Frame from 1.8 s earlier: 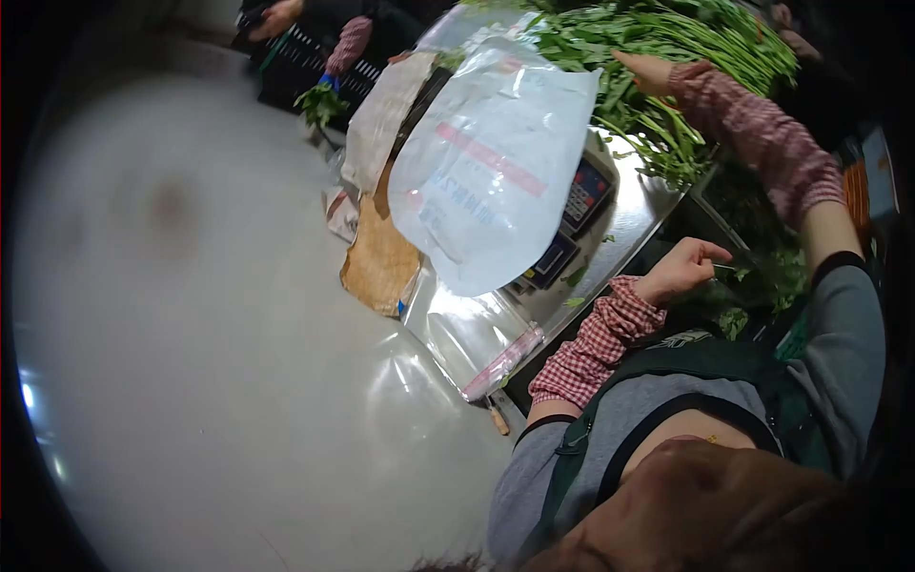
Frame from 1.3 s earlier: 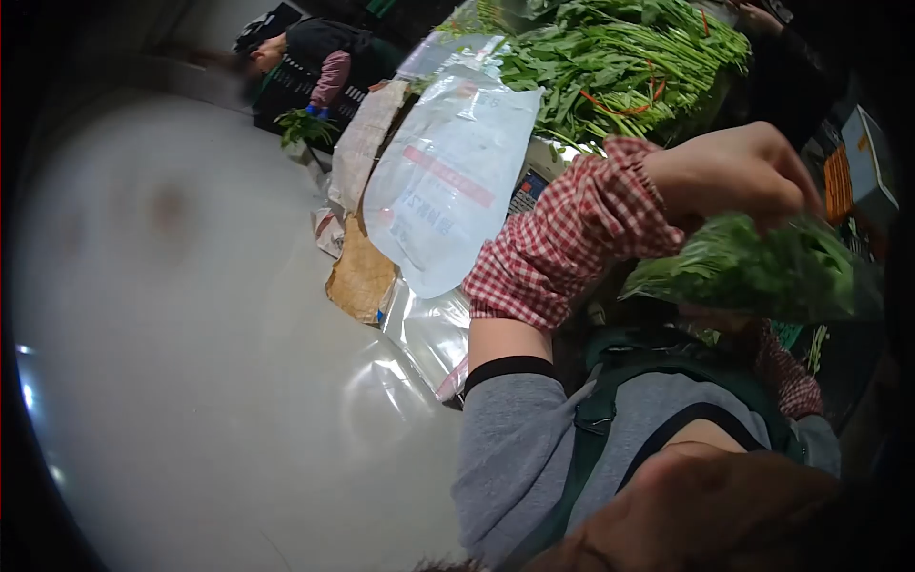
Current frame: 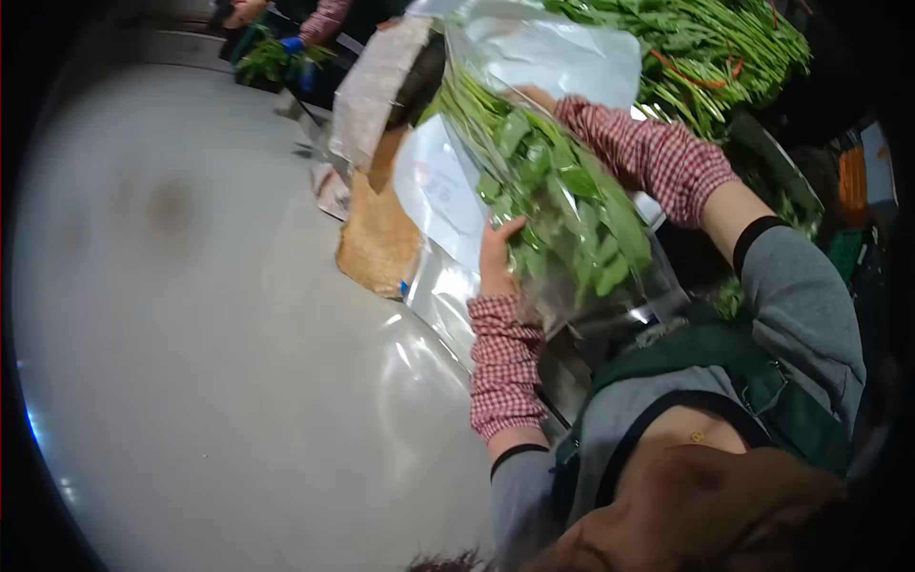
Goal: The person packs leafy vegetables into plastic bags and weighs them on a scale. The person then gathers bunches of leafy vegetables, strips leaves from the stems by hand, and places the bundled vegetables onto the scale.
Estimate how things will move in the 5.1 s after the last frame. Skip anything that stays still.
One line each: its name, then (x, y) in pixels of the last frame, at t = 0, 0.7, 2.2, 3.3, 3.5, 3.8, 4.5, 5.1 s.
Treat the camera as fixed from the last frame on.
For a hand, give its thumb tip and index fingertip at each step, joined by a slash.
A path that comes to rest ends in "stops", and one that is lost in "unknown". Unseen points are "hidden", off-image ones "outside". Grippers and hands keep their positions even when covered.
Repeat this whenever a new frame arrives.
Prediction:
clear plastic bag of leafy greens: (550, 193) (580, 194) (595, 193) (586, 203) (584, 203) (560, 180) (551, 175) (531, 169)
left hand: (521, 220)/(512, 197) (616, 325)/(546, 306) (598, 300)/(590, 287) (597, 304)/(612, 286) (595, 311)/(606, 295) (569, 262)/(573, 267) (539, 273)/(553, 275) (470, 122)/(485, 120)
right hand: (500, 92)/(490, 96) (645, 337)/(625, 322) (776, 287)/(772, 280) (694, 255)/(682, 261) (695, 251)/(695, 247) (649, 192)/(656, 190) (647, 170)/(646, 185) (506, 94)/(532, 97)

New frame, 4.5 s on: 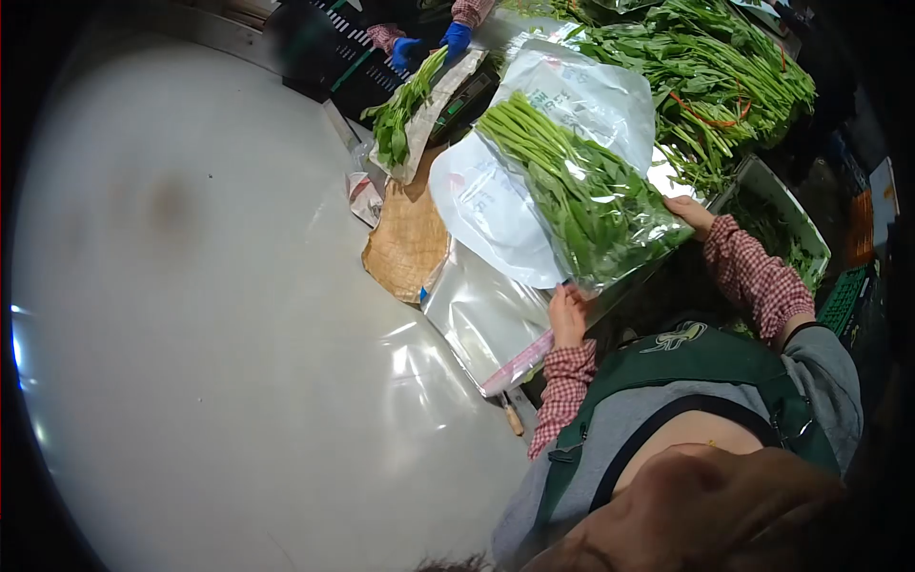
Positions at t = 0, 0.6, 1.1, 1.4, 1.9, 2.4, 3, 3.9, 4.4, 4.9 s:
clear plastic bag of leafy greens: (579, 193) (566, 193) (553, 107) (590, 21) outside outside stops
white printed plastic sheet: (529, 164) (529, 164) (529, 164) (529, 164) (541, 139) (538, 137) (534, 144) stops
left hand: (560, 283)/(573, 286) (512, 140)/(524, 142) (530, 37)/(537, 45) outside (628, 182)/(594, 144) (614, 181)/(595, 145) (503, 214)/(468, 212) (654, 195)/(733, 176) (693, 170)/(690, 169) (744, 122)/(740, 111)
right hand: (663, 197)/(661, 211) (545, 121)/(567, 127) (575, 39)/(566, 52) outside (654, 79)/(648, 78) (631, 5)/(626, 4) (646, 65)/(641, 61) (723, 129)/(719, 129) (765, 120)/(766, 121) (759, 93)/(761, 84)

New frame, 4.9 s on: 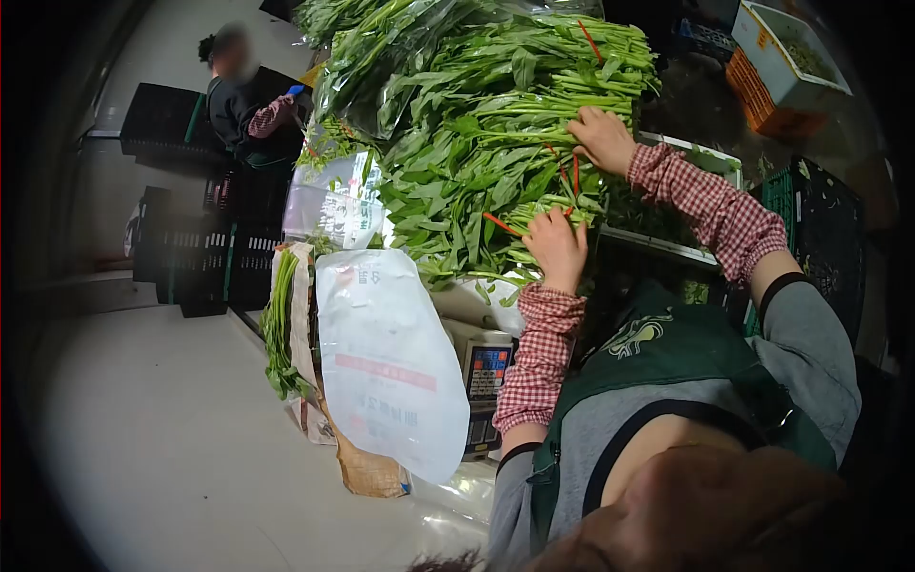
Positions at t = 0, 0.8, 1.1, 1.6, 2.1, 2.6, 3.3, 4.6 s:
red vegetable tie: (566, 200) (563, 197) (656, 167) hidden hidden hidden hidden hidden
left hand: (574, 221)/(562, 212) (561, 256)/(555, 249) (566, 283)/(541, 261) (555, 289)/(533, 271) (601, 242)/(587, 221) (600, 210)/(593, 201) (582, 282)/(558, 267) (465, 390)/(419, 384)
right hand: (579, 142)/(576, 125) (586, 228)/(570, 220) (666, 186)/(666, 174) (616, 146)/(601, 121) (580, 154)/(573, 94) (584, 150)/(565, 104) (588, 144)/(548, 101) (586, 135)/(532, 103)

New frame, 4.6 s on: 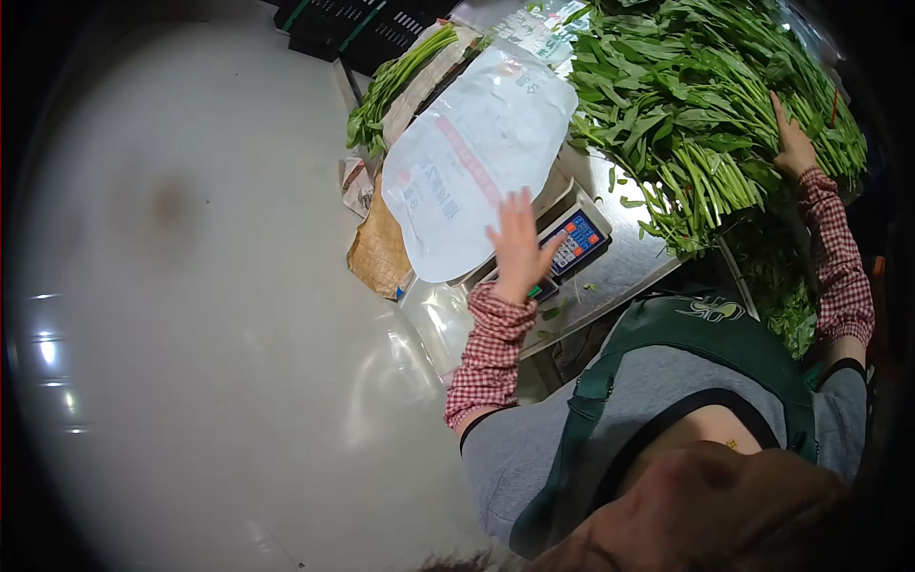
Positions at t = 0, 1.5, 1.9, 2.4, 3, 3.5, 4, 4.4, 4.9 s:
bunch of long-stemmed leafy greens: hidden (756, 45) (765, 62) (768, 103) (763, 100) (781, 97) (833, 203) (869, 272) (886, 258)
left hand: (558, 234)/(525, 196) (755, 160)/(741, 131) (768, 132)/(770, 134) (766, 102)/(790, 108) (784, 131)/(795, 129) (831, 189)/(840, 188) (841, 307)/(849, 284) (852, 242)/(872, 258) (858, 215)/(883, 215)
right hand: (786, 152)/(771, 91) (806, 90)/(775, 35) (810, 105)/(783, 54) (803, 174)/(811, 108) (793, 183)/(808, 138) (831, 240)/(863, 187) (835, 324)/(869, 281) (846, 369)/(876, 338) (864, 365)/(889, 328)

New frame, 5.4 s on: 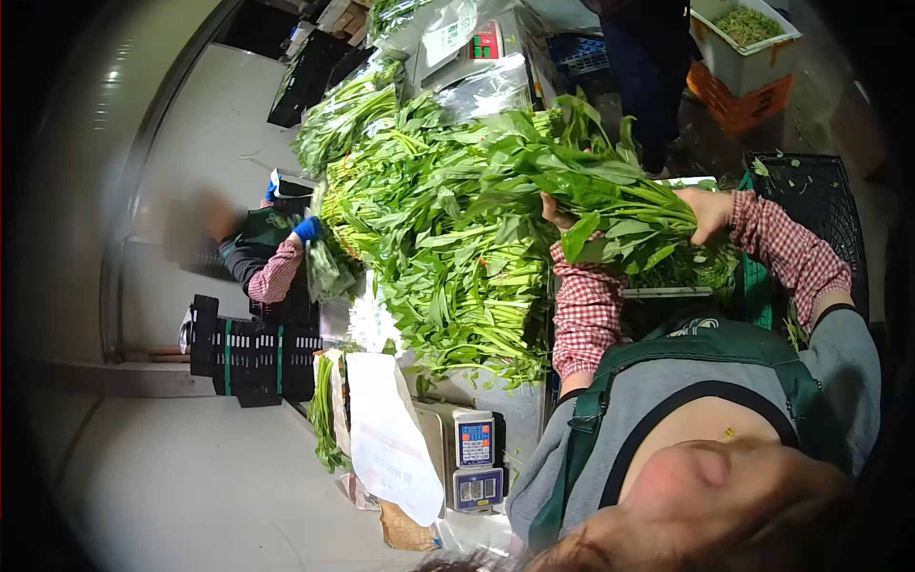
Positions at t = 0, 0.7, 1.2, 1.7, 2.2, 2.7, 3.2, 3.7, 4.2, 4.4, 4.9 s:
bunch of long-stemmed leafy greens: (593, 193) (616, 181) (654, 153) (639, 181) (649, 173) (597, 134) (563, 140) (554, 137) (557, 136) (561, 136) (566, 138)
left hand: (541, 193)/(560, 152) (536, 171)/(568, 152) (677, 211)/(703, 193) (587, 179)/(604, 159) (603, 147)/(611, 129) (585, 112)/(579, 99) (559, 123)/(552, 106) (550, 120)/(542, 105) (547, 118)/(537, 104) (543, 132)/(535, 118) (495, 108)/(501, 97)
right hand: (693, 247)/(650, 208) (704, 217)/(658, 180) (742, 197)/(711, 193) (721, 223)/(694, 208) (737, 230)/(698, 210) (701, 170)/(661, 114) (692, 187)/(675, 174) (639, 201)/(638, 191) (629, 189)/(619, 174) (676, 225)/(675, 222) (671, 208)/(656, 189)

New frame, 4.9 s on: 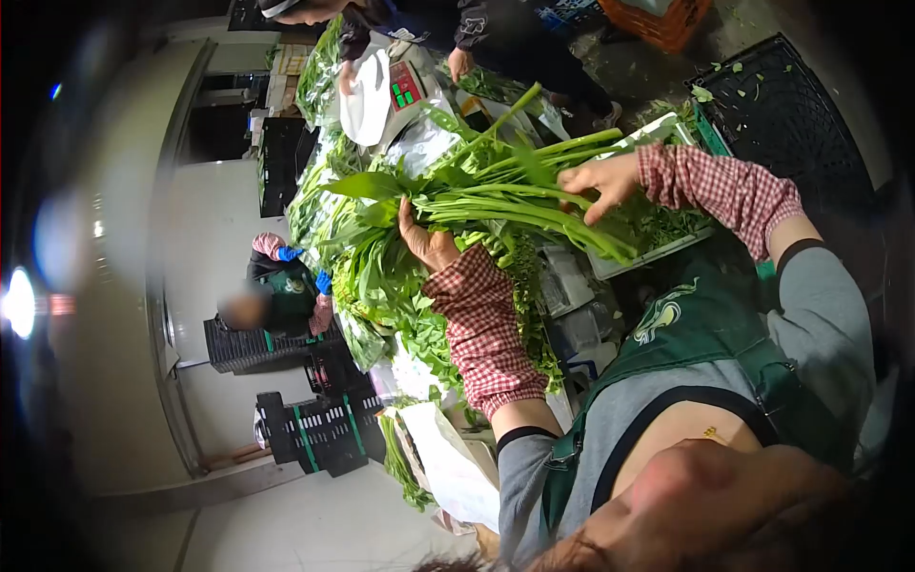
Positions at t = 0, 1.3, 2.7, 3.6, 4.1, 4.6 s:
bunch of long-stemmed leafy greens: (465, 203) (453, 218) (449, 214) (440, 203) (441, 193) (436, 179)
left hand: (400, 201)/(401, 187) (386, 228)/(400, 212) (428, 218)/(409, 197) (418, 205)/(400, 186) (425, 199)/(408, 184) (429, 189)/(406, 175)
right hand: (587, 221)/(571, 204) (609, 131)/(604, 115) (555, 196)/(547, 187) (575, 194)/(550, 190) (633, 225)/(624, 214) (564, 196)/(540, 190)

